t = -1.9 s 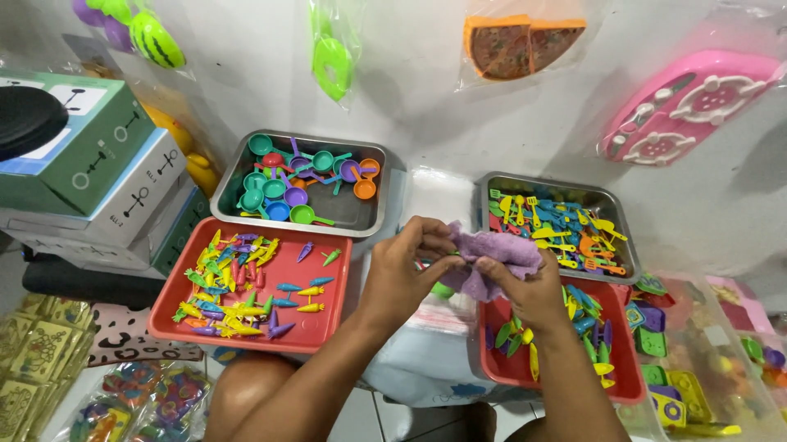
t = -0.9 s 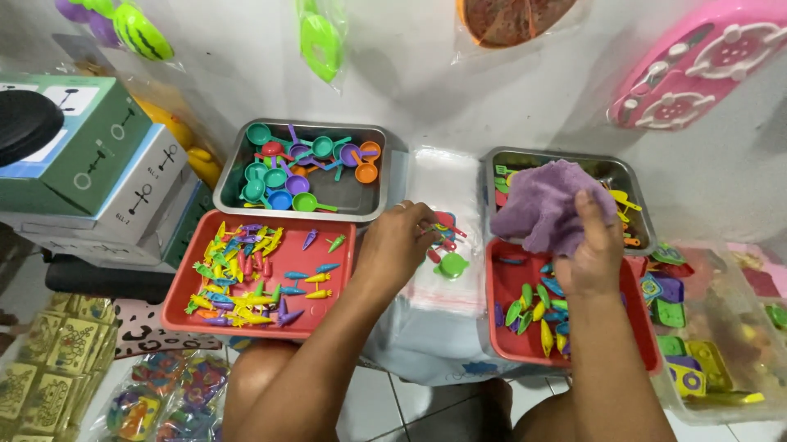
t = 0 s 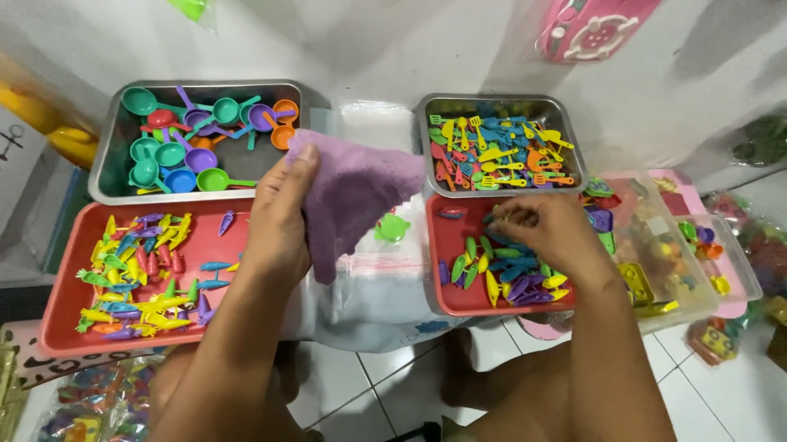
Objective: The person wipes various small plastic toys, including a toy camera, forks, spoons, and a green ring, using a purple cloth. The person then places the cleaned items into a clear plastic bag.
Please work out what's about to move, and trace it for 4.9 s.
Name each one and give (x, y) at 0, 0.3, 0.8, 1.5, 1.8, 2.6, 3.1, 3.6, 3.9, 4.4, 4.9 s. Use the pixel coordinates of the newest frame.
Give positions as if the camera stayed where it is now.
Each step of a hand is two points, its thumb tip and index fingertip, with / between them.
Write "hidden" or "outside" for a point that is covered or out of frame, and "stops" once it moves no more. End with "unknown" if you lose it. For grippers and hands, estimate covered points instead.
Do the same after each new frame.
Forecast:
purple cloth: (350, 194) (349, 193) (368, 199) (400, 216) (386, 222) (382, 197) (385, 192) (380, 197) (388, 201) (397, 210) (397, 226)
small green toy pea pod: (471, 248) (471, 245) (476, 225) (417, 186) (415, 188) (402, 188) (398, 185) (417, 196) (404, 188) (409, 193) (414, 198)
left hand: (313, 147)/(331, 164) (308, 142)/(325, 162) (343, 158)/(354, 185) (393, 204)/(392, 194) (383, 206)/(391, 189) (372, 199)/(380, 203) (383, 203)/(388, 193) (377, 194)/(380, 193) (387, 207)/(387, 211) (400, 211)/(388, 227) (387, 210)/(380, 220)
right hand: (494, 227)/(494, 215) (470, 260)/(473, 238) (495, 222)/(488, 210) (413, 193)/(408, 177) (430, 192)/(420, 179) (397, 202)/(394, 172) (396, 195)/(404, 177) (419, 200)/(416, 178) (406, 202)/(408, 181) (406, 199)/(394, 192) (404, 211)/(404, 161)

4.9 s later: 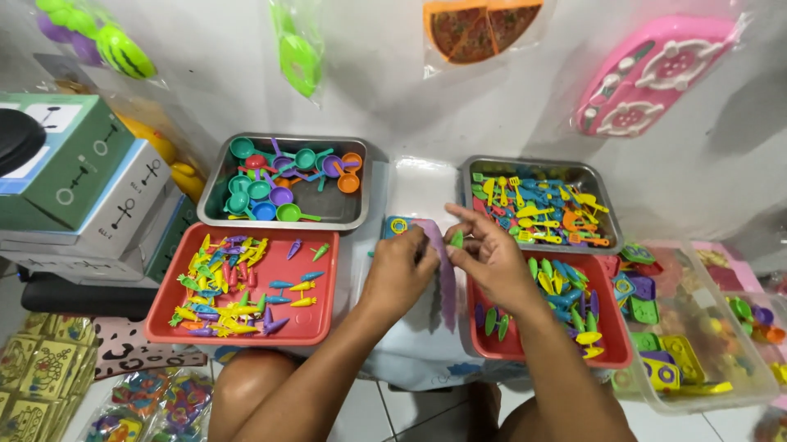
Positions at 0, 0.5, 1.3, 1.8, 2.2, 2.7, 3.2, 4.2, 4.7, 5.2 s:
purple cloth: (440, 264) (439, 251) (407, 218) (463, 224) (450, 251) (448, 239) (441, 243) (471, 176) stops
clear plastic bag: hidden hidden hidden hidden hidden hidden hidden (399, 234) (410, 242) (397, 251)
small green toy pea pod: (457, 241) (456, 223) hidden hidden hidden hidden hidden hidden (453, 266) (453, 266)
left hand: (433, 249)/(425, 257) (417, 238)/(421, 236) (385, 206)/(388, 191) (417, 220)/(435, 233) (416, 241)/(371, 195) (407, 231)/(410, 209) (393, 219)/(387, 200) (366, 290)/(369, 286) (329, 329)/(353, 312) (375, 302)/(365, 234)
right hand: (448, 251)/(451, 208) (465, 227)/(467, 213) (462, 236)/(444, 219) (516, 205)/(491, 201) (469, 236)/(481, 195) (470, 239)/(476, 207) (466, 215)/(458, 213) (420, 307)/(421, 285) (365, 319)/(373, 304) (394, 262)/(396, 258)

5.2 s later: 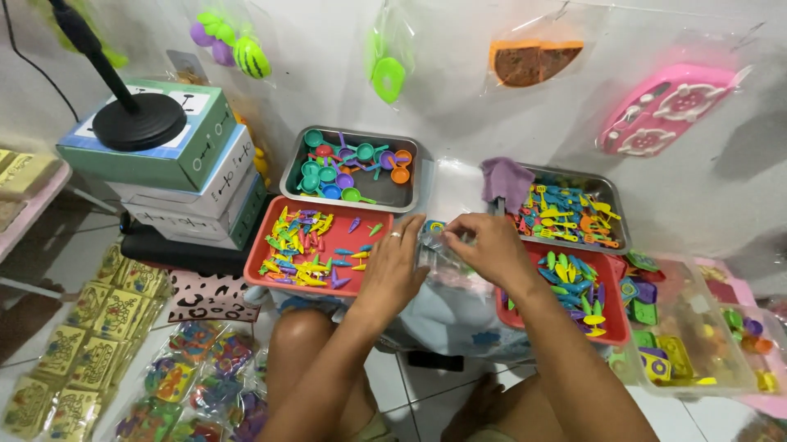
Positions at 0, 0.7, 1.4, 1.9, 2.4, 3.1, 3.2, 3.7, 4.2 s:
blue toy stove with yellow burners: (434, 231) (434, 231) (434, 231) (434, 231) (434, 231) (434, 231) (434, 231) (453, 212) (529, 185)
clear plastic bag: (455, 227) (466, 213) (455, 251) (468, 278) (467, 283) (445, 186) (440, 164) (425, 167) (445, 190)
left hand: (424, 271)/(423, 216) (459, 229)/(457, 200) (453, 255)/(460, 248) (462, 307)/(464, 285) (471, 319)/(461, 284) (426, 159)/(430, 155) (412, 143)/(417, 143) (406, 160)/(413, 158) (434, 175)/(442, 172)
right hand: (445, 239)/(447, 237) (494, 188)/(487, 187) (476, 278)/(480, 242) (441, 357)/(460, 267) (487, 294)/(476, 282) (482, 245)/(474, 225) (479, 227)/(481, 206) (446, 227)/(464, 192) (525, 187)/(533, 160)

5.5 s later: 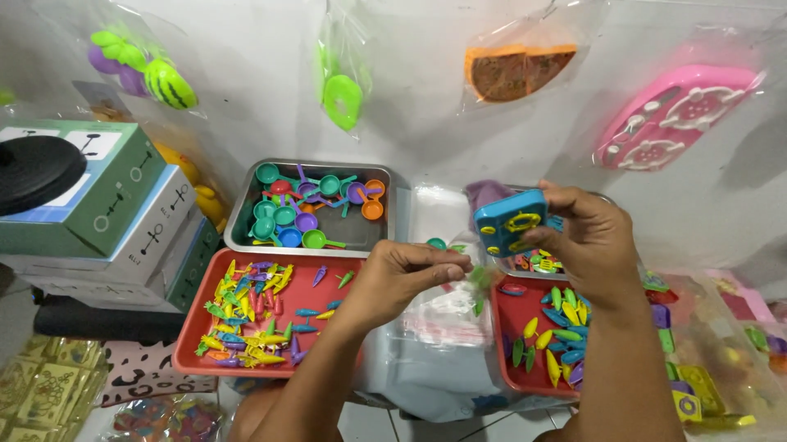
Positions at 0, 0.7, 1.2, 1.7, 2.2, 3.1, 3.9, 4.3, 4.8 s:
blue toy stove with yellow burners: (514, 222) (491, 237) (484, 244) (482, 247) (483, 251) (478, 256) (476, 252) (464, 245) (459, 251)
clear plastic bag: (443, 295) (433, 300) (425, 307) (426, 307) (439, 309) (452, 306) (458, 270) stops
left hand: (462, 275)/(468, 258) (454, 265)/(460, 245) (454, 258)/(462, 247) (460, 259)/(464, 251) (462, 265)/(467, 245) (464, 262)/(467, 237) (451, 247)/(454, 222) (440, 239)/(442, 215) (437, 238)/(443, 221)
right hand: (527, 232)/(535, 214) (505, 239)/(507, 204) (490, 236)/(494, 206) (488, 240)/(488, 213) (487, 245)/(489, 219) (480, 254)/(481, 228) (475, 258)/(493, 180) (478, 244)/(473, 217) (480, 245)/(476, 223)

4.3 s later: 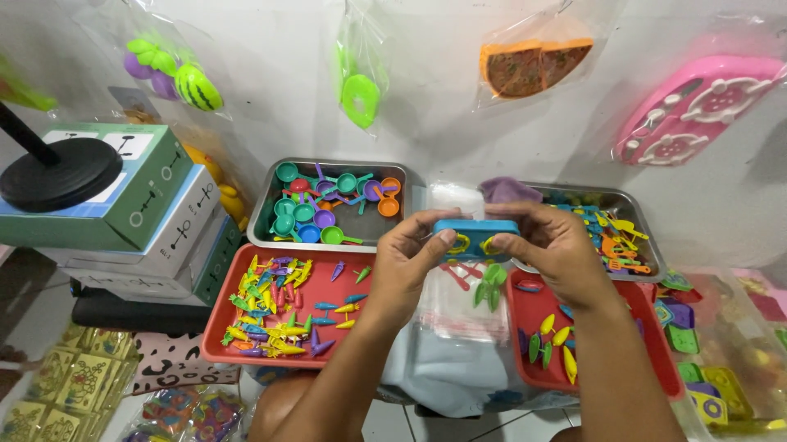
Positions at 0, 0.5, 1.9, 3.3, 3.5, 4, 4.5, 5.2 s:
blue toy stove with yellow burners: (476, 239) (471, 245) (487, 263) (485, 251) (492, 246) (490, 263) (488, 263) (457, 203)
clear plastic bag: (467, 258) (469, 263) (481, 267) (483, 266) (488, 260) (497, 250) (499, 234) (456, 189)
left hand: (453, 233)/(455, 210) (450, 232)/(456, 216) (486, 271)/(485, 233) (490, 272)/(488, 264) (491, 275)/(492, 261) (492, 279)/(494, 262) (482, 263)/(490, 246) (454, 237)/(445, 208)
right hand: (490, 238)/(485, 212) (492, 239)/(488, 218) (502, 242)/(505, 233) (504, 230)/(511, 226) (510, 225)/(517, 226) (500, 250)/(506, 247) (493, 239)/(498, 235) (483, 241)/(490, 221)

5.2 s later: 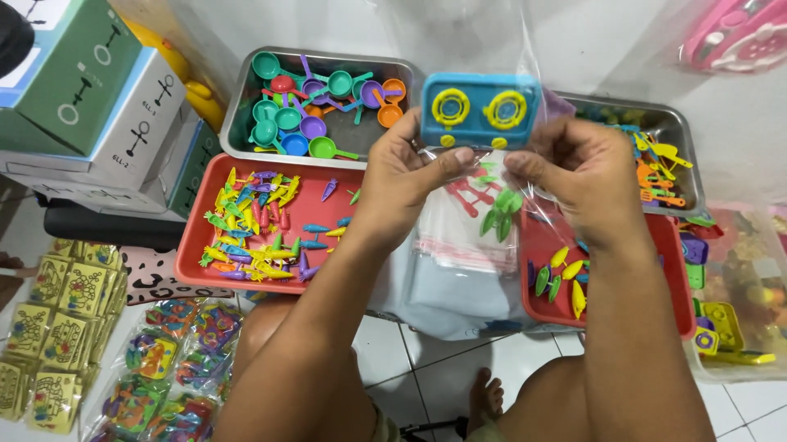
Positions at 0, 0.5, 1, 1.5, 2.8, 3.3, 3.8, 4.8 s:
blue toy stove with yellow burners: (480, 112) (494, 121) (489, 148) (470, 164) (489, 178) (499, 180) (497, 191) (485, 192)
clear plastic bag: (480, 92) (490, 90) (490, 81) (465, 100) (541, 106) (550, 102) (576, 105) (534, 119)
left hand: (472, 157)/(463, 118) (483, 165)/(472, 133) (456, 135)/(468, 119) (445, 134)/(459, 120) (489, 188)/(491, 161) (488, 190)/(503, 160) (489, 200)/(504, 170) (476, 160)/(493, 155)
right hand: (506, 163)/(517, 139) (507, 165)/(515, 143) (504, 188)/(504, 167) (483, 201)/(473, 162) (512, 158)/(508, 158) (513, 165)/(513, 153) (538, 165)/(544, 134) (514, 165)/(518, 136)

